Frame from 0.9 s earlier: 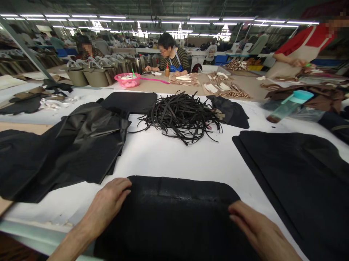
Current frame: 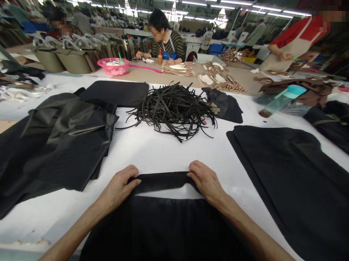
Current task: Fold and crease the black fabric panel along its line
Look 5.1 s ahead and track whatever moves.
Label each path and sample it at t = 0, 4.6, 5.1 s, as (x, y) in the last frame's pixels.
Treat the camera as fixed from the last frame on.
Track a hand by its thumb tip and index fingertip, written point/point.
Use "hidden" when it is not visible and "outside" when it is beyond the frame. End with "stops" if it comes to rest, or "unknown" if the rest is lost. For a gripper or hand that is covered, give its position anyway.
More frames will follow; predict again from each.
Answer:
black fabric panel with slit: (166, 221) (147, 215) (146, 218)
left hand: (139, 179)/(134, 183) (114, 184)/(125, 190) (114, 188)/(124, 192)

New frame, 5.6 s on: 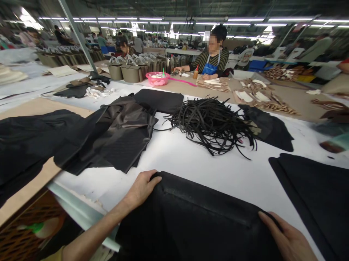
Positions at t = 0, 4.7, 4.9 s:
thin black strip: hidden (203, 229) (206, 215)
left hand: (161, 177)/(161, 182) (177, 214)/(169, 225) (179, 201)/(172, 211)
right hand: (260, 214)/(259, 213) (246, 249)/(244, 256) (246, 226)/(247, 240)

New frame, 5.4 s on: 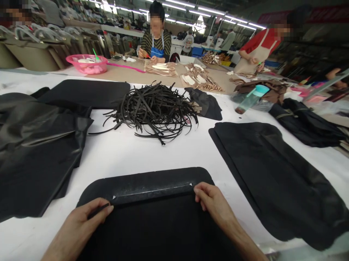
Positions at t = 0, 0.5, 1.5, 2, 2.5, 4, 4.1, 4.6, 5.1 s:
thin black strip: hidden hidden hidden hidden hidden hidden hidden (148, 243) (156, 220)
right hand: (195, 189)/(196, 198) (196, 187)/(200, 195) (191, 189)/(196, 197) (192, 189)/(197, 197) (197, 187)/(201, 191) (194, 205)/(186, 193) (198, 203)/(191, 193) (148, 254)/(150, 249) (175, 208)/(180, 222)

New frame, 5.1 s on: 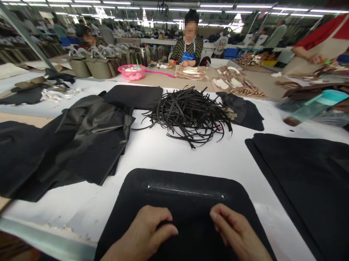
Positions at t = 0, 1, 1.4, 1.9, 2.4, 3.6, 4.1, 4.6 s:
thin black strip: (191, 218) (186, 186) (187, 186) (185, 187) (186, 186) (190, 185) (187, 186) (185, 186)
left hand: (175, 230)/(168, 233) (144, 180)/(144, 185) (144, 180)/(144, 185) (146, 180)/(145, 185) (146, 180)/(145, 185) (148, 195)/(166, 185) unknown
right hand: (211, 213)/(215, 229) (223, 192)/(225, 198) (224, 192)/(226, 200) (224, 190)/(227, 199) (224, 188)/(228, 200) (230, 192)/(232, 200) unknown

